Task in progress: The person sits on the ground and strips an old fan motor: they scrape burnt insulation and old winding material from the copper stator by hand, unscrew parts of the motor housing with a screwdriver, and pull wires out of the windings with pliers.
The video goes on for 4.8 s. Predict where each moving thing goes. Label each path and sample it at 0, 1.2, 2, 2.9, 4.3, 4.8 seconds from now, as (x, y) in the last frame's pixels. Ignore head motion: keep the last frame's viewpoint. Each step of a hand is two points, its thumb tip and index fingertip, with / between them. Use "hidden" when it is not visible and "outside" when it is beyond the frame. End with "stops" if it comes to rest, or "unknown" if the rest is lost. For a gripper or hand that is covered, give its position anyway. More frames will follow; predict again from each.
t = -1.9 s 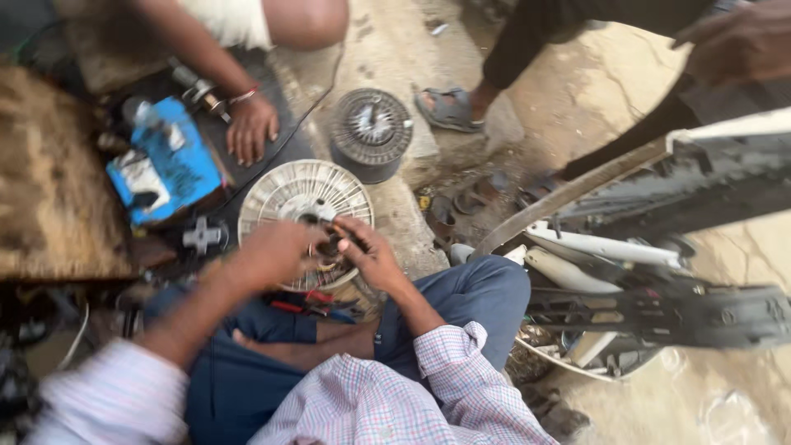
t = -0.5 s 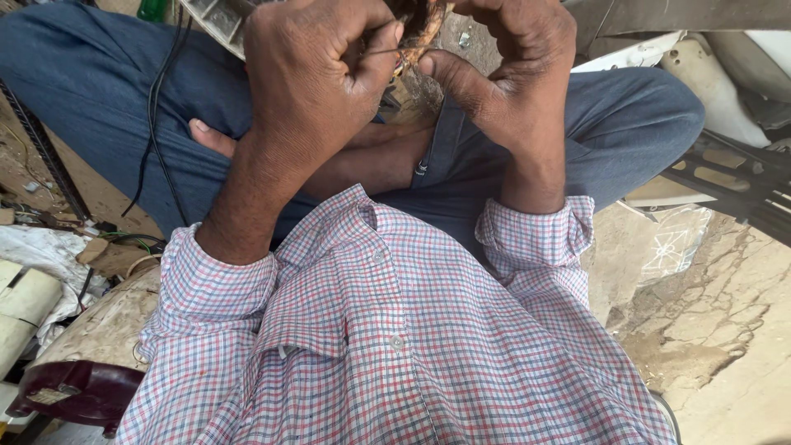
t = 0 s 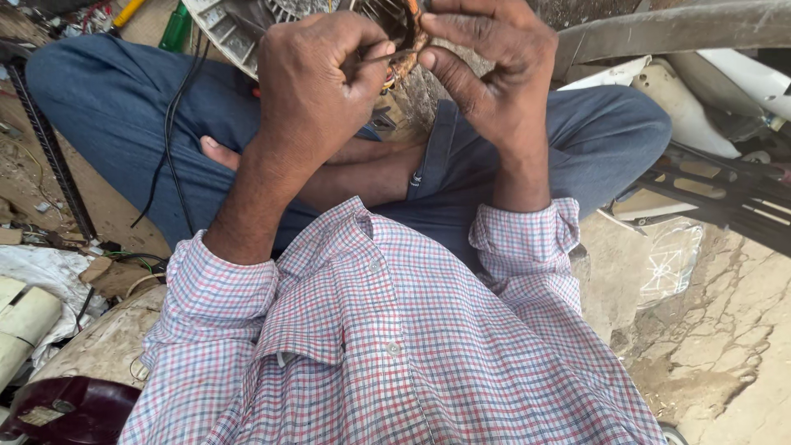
copper-wound motor stator: (398, 31) (384, 17) outside (361, 0) (380, 1) outside
flat metal scraping blade: (391, 56) (362, 15) hidden outside hidden outside
left hand: (385, 45)/(379, 37) (356, 62)/(340, 5) (336, 39)/outside (325, 49)/outside (329, 37)/outside (307, 31)/outside
right hand: (416, 58)/(431, 14) (365, 76)/outside (335, 51)/outside (334, 56)/outside (353, 55)/outside (352, 52)/outside

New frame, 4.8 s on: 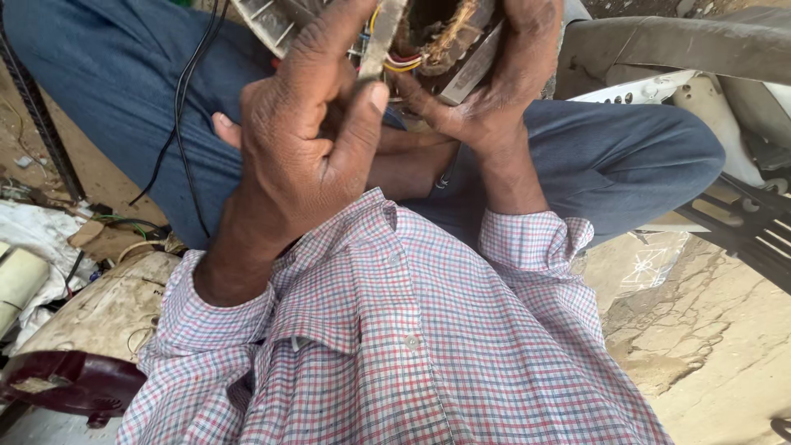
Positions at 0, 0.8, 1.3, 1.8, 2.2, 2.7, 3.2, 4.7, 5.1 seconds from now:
copper-wound motor stator: (440, 35) (449, 36) (456, 40) (455, 40) (454, 48) (458, 66) (455, 42) (465, 37) (444, 32)
flat metal scraping blade: (382, 37) (415, 51) (433, 59) (418, 25) (443, 49) (484, 34) (448, 44) outside hidden
left hand: (383, 89)/(374, 5) (413, 99)/(437, 19) (409, 94)/(432, 30) (396, 82)/(406, 26) (437, 75)/(437, 33) (444, 77)/(440, 39) (449, 77)/(437, 42) (437, 33)/outside (431, 10)/outside

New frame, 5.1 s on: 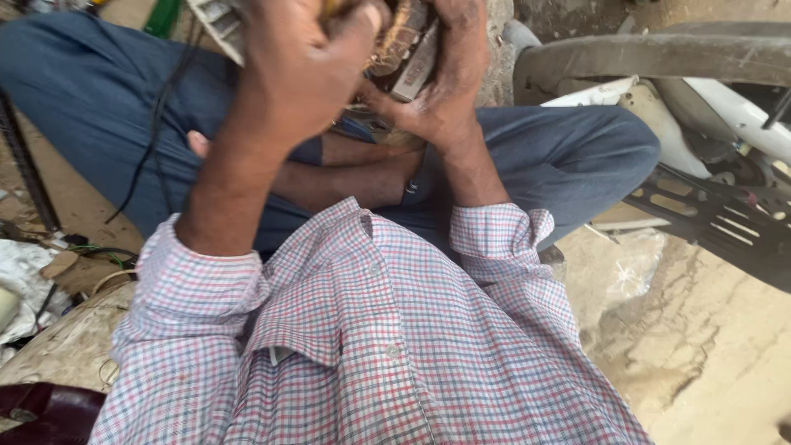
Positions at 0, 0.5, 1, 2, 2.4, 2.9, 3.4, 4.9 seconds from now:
copper-wound motor stator: (393, 37) (394, 41) (400, 42) (408, 28) (403, 21) (397, 31) (399, 33) (419, 25)
left hand: (377, 15)/(370, 1) (384, 13)/(379, 1) (383, 12)/(377, 3) (406, 15)/outside (402, 19)/(390, 8) (391, 31)/(385, 22) (386, 24)/(367, 35) (412, 24)/(408, 8)
right hand: (363, 81)/outside (356, 78)/outside (369, 105)/(436, 7) (398, 79)/(438, 3) (409, 67)/(424, 40) (431, 41)/(443, 32) (425, 41)/(431, 32) (444, 38)/(458, 27)

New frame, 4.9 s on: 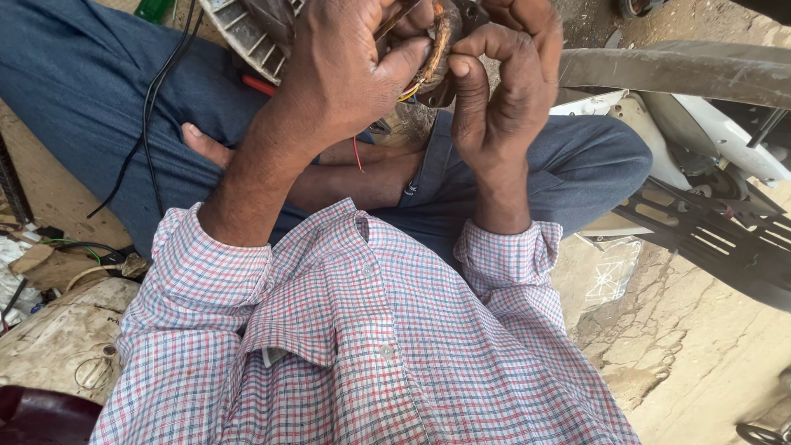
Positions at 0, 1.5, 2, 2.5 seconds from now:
copper-wound motor stator: (426, 40) (412, 54) (407, 42) (413, 56)
flat metal scraping blade: (395, 20) (452, 35) (392, 20) hidden
left hand: (419, 38)/(417, 23) (410, 36)/(412, 19) (391, 42)/(383, 23) (396, 52)/(389, 36)
right hand: (451, 55)/(465, 45) (422, 59)/(439, 25) (428, 58)/(436, 46) (442, 49)/(451, 35)

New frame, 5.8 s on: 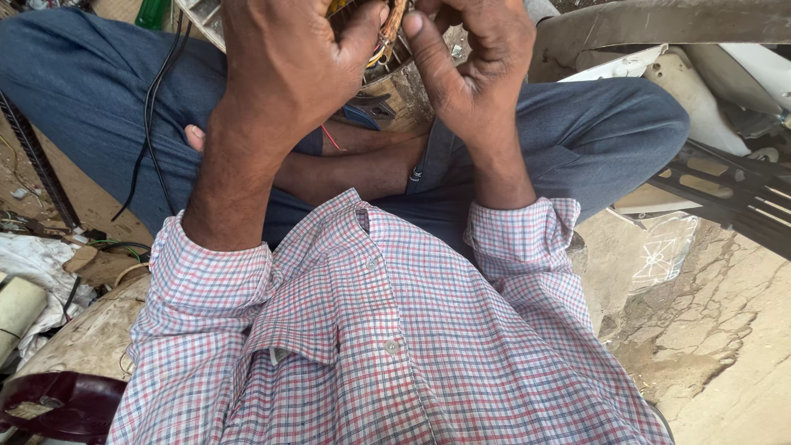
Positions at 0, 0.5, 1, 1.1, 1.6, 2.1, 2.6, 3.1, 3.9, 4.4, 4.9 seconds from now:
copper-wound motor stator: (389, 20) (389, 19) (379, 23) (377, 26) (380, 31) (380, 27) (377, 32) (391, 51) (375, 33) (357, 28) (362, 32)
flat metal scraping blade: hidden (395, 50) (406, 25) (401, 16) (387, 19) (376, 19) (365, 20) (438, 36) (378, 28) (332, 23) (363, 48)
left hand: (377, 13)/outside (370, 69)/(377, 12) (363, 47)/outside (362, 42)/outside (379, 55)/(370, 7) (358, 23)/(340, 19) (355, 45)/(350, 13) (357, 52)/(398, 11) (351, 39)/(342, 38) (305, 53)/(321, 28) (325, 87)/(334, 31)
right hand: (409, 17)/(417, 2) (400, 43)/(419, 17) (378, 52)/(392, 33) (378, 51)/(393, 36) (401, 39)/(412, 38) (394, 43)/(405, 39) (396, 41)/(404, 36) (400, 51)/(406, 41) (389, 42)/(401, 39) (385, 46)/(392, 26) (384, 47)/(398, 36)

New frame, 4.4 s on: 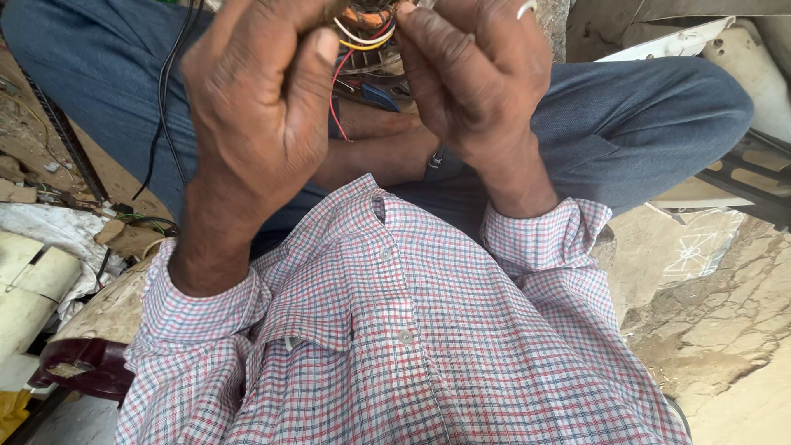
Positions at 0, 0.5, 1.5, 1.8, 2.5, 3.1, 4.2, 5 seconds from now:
copper-wound motor stator: (368, 12) (374, 15) (385, 16) (389, 19) (369, 16) (376, 25) (378, 18) (369, 25)
flat metal scraping blade: (339, 9) (374, 35) (393, 28) (393, 31) hidden hidden (391, 44) hidden
left hand: (310, 43)/(326, 15) (333, 77)/(341, 18) (382, 55)/(384, 15) (384, 52)/(386, 10) (368, 80)/(382, 23) (375, 83)/(385, 28) (375, 88)/(365, 33) (370, 76)/(383, 22)
right hand: (399, 32)/(406, 11) (399, 31)/(414, 19) (403, 34)/(412, 36) (402, 38)/(412, 37) (403, 35)/(412, 33) (407, 31)/(415, 21) (404, 26)/(415, 12) (398, 36)/(407, 34)

